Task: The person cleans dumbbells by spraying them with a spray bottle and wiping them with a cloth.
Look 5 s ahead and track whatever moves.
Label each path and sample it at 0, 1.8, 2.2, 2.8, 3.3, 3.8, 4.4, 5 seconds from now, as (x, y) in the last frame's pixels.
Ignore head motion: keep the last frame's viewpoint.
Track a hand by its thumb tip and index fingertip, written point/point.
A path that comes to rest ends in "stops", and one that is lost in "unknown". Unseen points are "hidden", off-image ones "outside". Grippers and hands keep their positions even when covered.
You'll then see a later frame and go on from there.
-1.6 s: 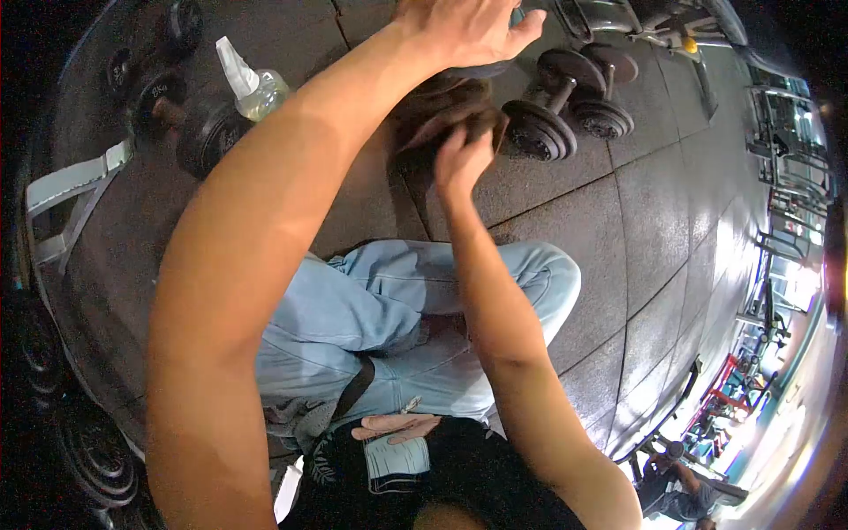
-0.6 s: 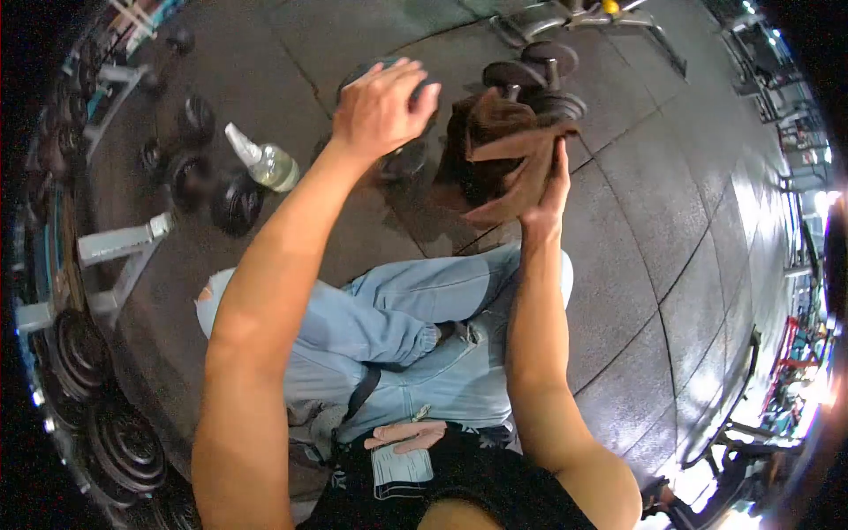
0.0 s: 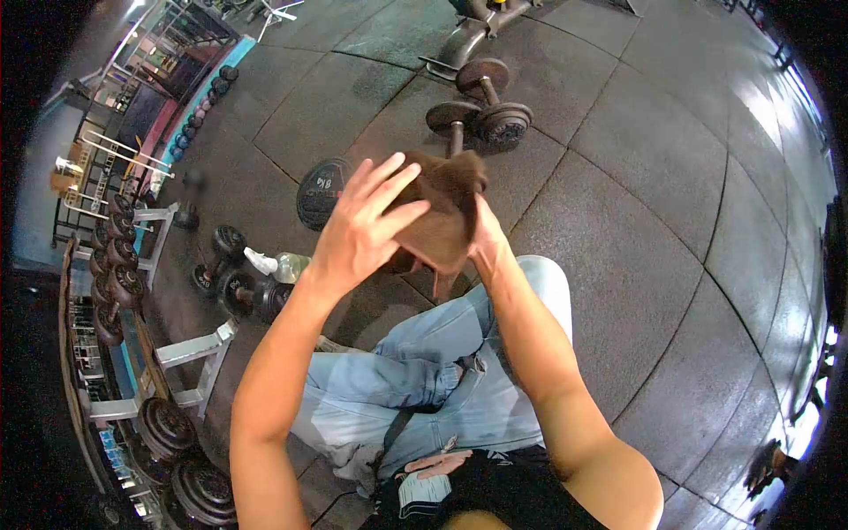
brown cloth: (440, 212) hidden (287, 180) (340, 121) (549, 158) (552, 160) (536, 157) (502, 172)
black 8 kg dumbbell: (338, 205) (338, 205) (338, 205) (338, 205) (361, 196) (388, 150) stops

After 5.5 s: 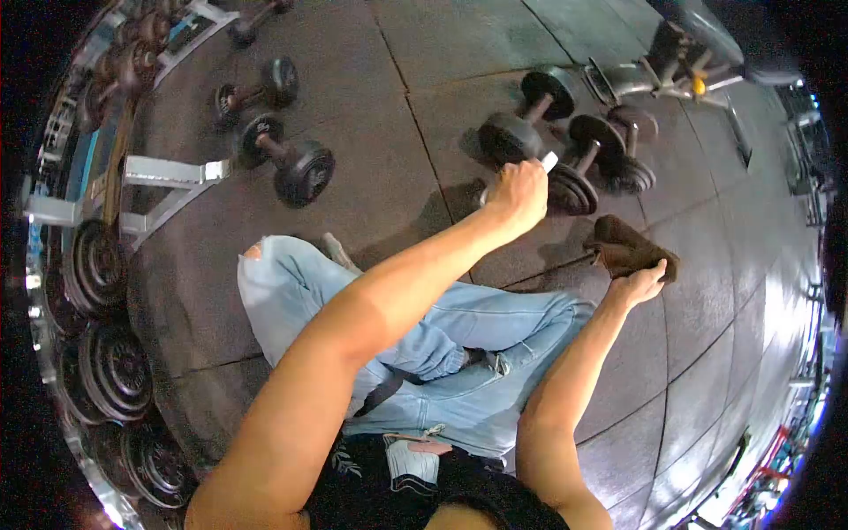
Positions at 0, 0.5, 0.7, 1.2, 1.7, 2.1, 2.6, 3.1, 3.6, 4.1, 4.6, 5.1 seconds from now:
brown cloth: (631, 249) (579, 213) (344, 166) (347, 173) (390, 200) (421, 257) (579, 222) (596, 214) (589, 211) (593, 215) (593, 211) (595, 218)
clear spray bottle with white nozzle: (517, 185) (507, 191) (507, 191) (507, 191) (507, 191) (507, 191) (507, 191) (516, 186) (398, 197) (330, 194) (313, 179) (321, 183)
black 8 kg dumbbell: (280, 155) (280, 155) (281, 155) (284, 143) (327, 158) (404, 195) (399, 128) stops
left hand: (535, 183)/(527, 181) (328, 137)/(295, 119) (315, 187)/(289, 162) (316, 168)/(293, 149) (340, 163)/(322, 144) (424, 159)/(420, 145) (405, 64)/(394, 51) (531, 207)/(514, 160) (422, 170)/(415, 158) (356, 133)/(347, 112) (341, 123)/(337, 104) (353, 123)/(353, 104)
right hand: (666, 259)/(661, 254) (578, 239)/(603, 208) (348, 133)/(370, 127) (322, 169)/(318, 139) (346, 158)/(359, 136) (435, 171)/(447, 170) (645, 212)/(622, 193) (637, 219)/(627, 205) (626, 213)/(620, 207) stops

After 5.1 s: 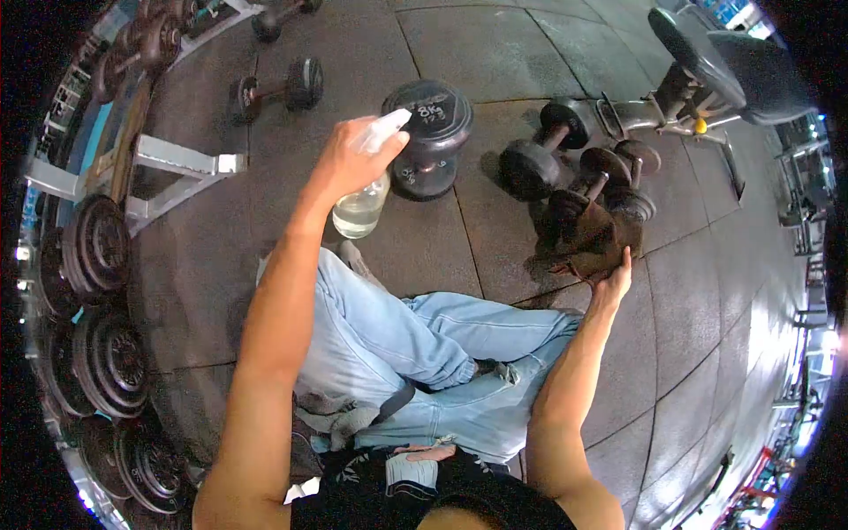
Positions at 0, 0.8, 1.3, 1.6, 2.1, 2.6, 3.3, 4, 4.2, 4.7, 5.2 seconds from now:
brown cloth: (599, 244) (596, 241) (596, 243) (595, 242) (596, 243) (631, 252) (416, 95) (490, 146) (510, 180) (460, 178) (477, 170)
clear spray bottle with white nozzle: (363, 189) (371, 207) (369, 215) (370, 215) (361, 209) (337, 180) stops
black 8 kg dumbbell: (425, 142) (425, 142) (425, 142) (425, 142) (425, 142) (425, 142) (423, 161) (461, 155) (474, 180) (449, 210) (469, 201)
left hand: (405, 135)/(403, 116) (404, 189)/(397, 184) (403, 193)/(390, 188) (403, 196)/(390, 190) (394, 187)/(379, 178) (352, 167)/(339, 165) (336, 125)/(384, 116) (411, 126)/(427, 131) (428, 141)/(446, 153) (378, 140)/(437, 167) (411, 143)/(447, 167)
right hand: (626, 247)/(618, 238) (624, 244)/(619, 238) (623, 241)/(620, 239) (625, 241)/(622, 238) (624, 240)/(622, 236) (664, 255)/(651, 235) (366, 127)/(373, 95) (472, 92)/(481, 105) (506, 116)/(511, 139) (430, 197)/(454, 154) (444, 159)/(452, 121)

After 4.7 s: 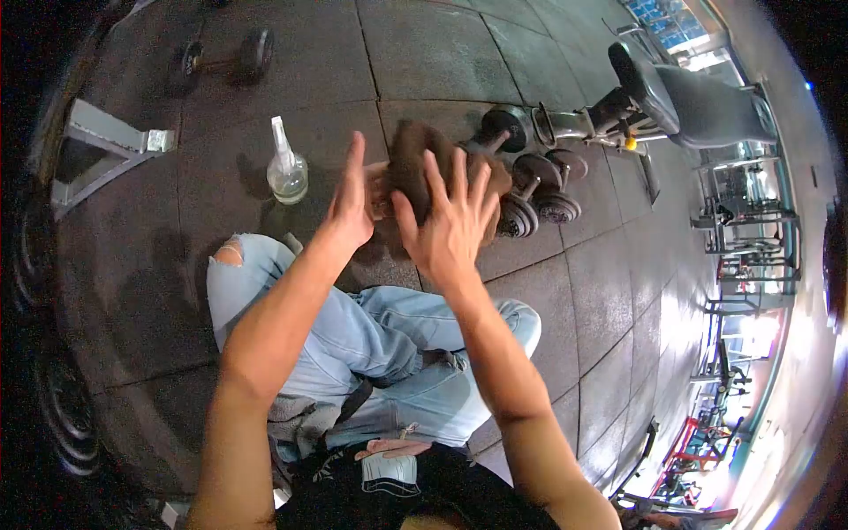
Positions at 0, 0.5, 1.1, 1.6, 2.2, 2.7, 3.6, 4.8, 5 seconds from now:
brown cloth: (437, 179) (450, 172) (447, 237) (476, 201) (464, 209) (464, 224) (470, 204) (487, 182) (461, 162)
black 8 kg dumbbell: (401, 205) (420, 197) (433, 202) (421, 194) (434, 186) (440, 195) (423, 197) stops
left hand: (357, 131)/(403, 163) (393, 139)/(412, 164) (423, 173)/(424, 174) (422, 129)/(416, 130) (413, 137)/(428, 130) (413, 133)/(418, 97) (488, 182)/(496, 134) (286, 94)/(324, 68) unknown
right hand: (406, 194)/(434, 155) (421, 158)/(431, 122) (477, 214)/(485, 209) (477, 168)/(471, 156) (469, 149)/(475, 142) (463, 221)/(494, 206) (479, 161)/(472, 146) (458, 131)/(451, 133) (403, 137)/(424, 136)

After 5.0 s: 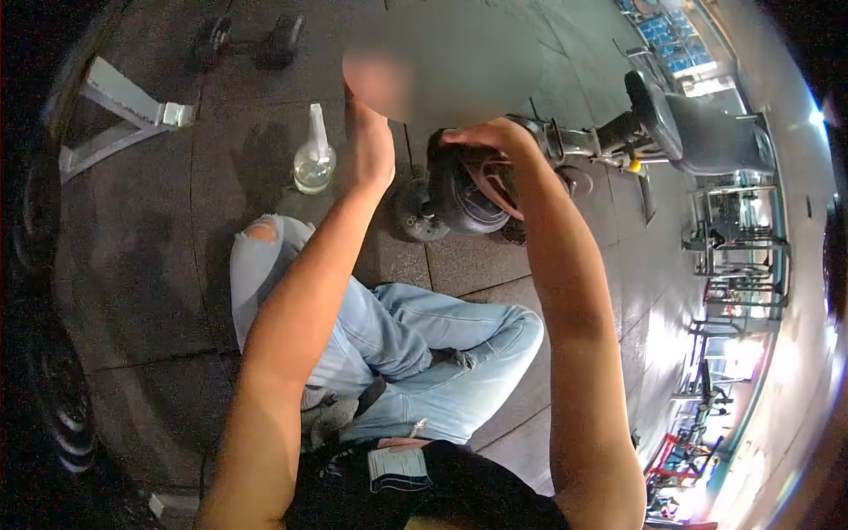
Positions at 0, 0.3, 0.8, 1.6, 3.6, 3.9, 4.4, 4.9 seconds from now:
brown cloth: (488, 170) (489, 181) (533, 282) hidden (438, 190) (439, 187) (444, 208) (443, 194)
black 8 kg dumbbell: (448, 199) (428, 208) (480, 205) (490, 201) (459, 185) stops
right hand: (437, 140)/(453, 141) (414, 207)/(422, 186) (585, 278)/(569, 262) (465, 151)/(442, 144) (441, 162)/(436, 142) (439, 154)/(444, 135) (411, 159)/(454, 165) (446, 176)/(426, 149)

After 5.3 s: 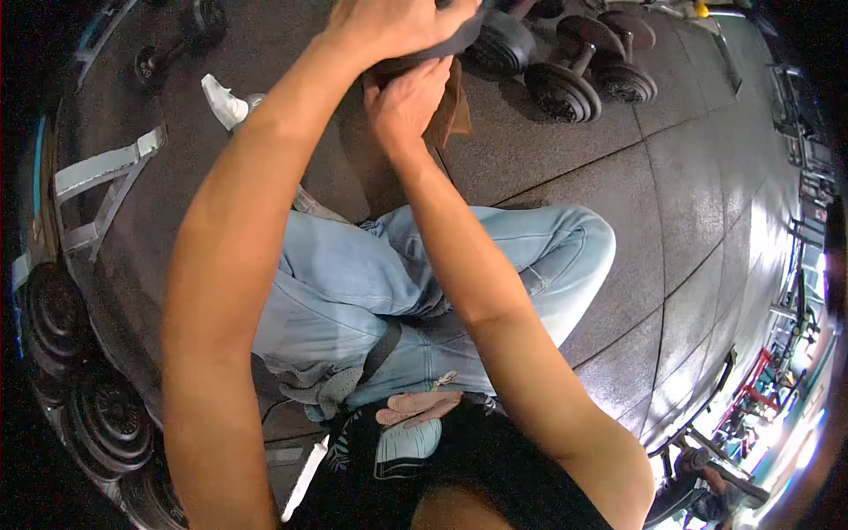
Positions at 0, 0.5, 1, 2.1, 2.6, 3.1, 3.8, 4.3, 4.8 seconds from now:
brown cloth: (444, 103) (396, 86) (442, 82) hidden (414, 73) (427, 79) (447, 88) (426, 93) (419, 103)
black 8 kg dumbbell: (413, 64) (404, 62) (416, 52) hidden (407, 55) (396, 64) (380, 79) (392, 59) (390, 70)
right hand: (368, 79)/(442, 52) (367, 43)/(386, 6) (370, 69)/(429, 38) unknown

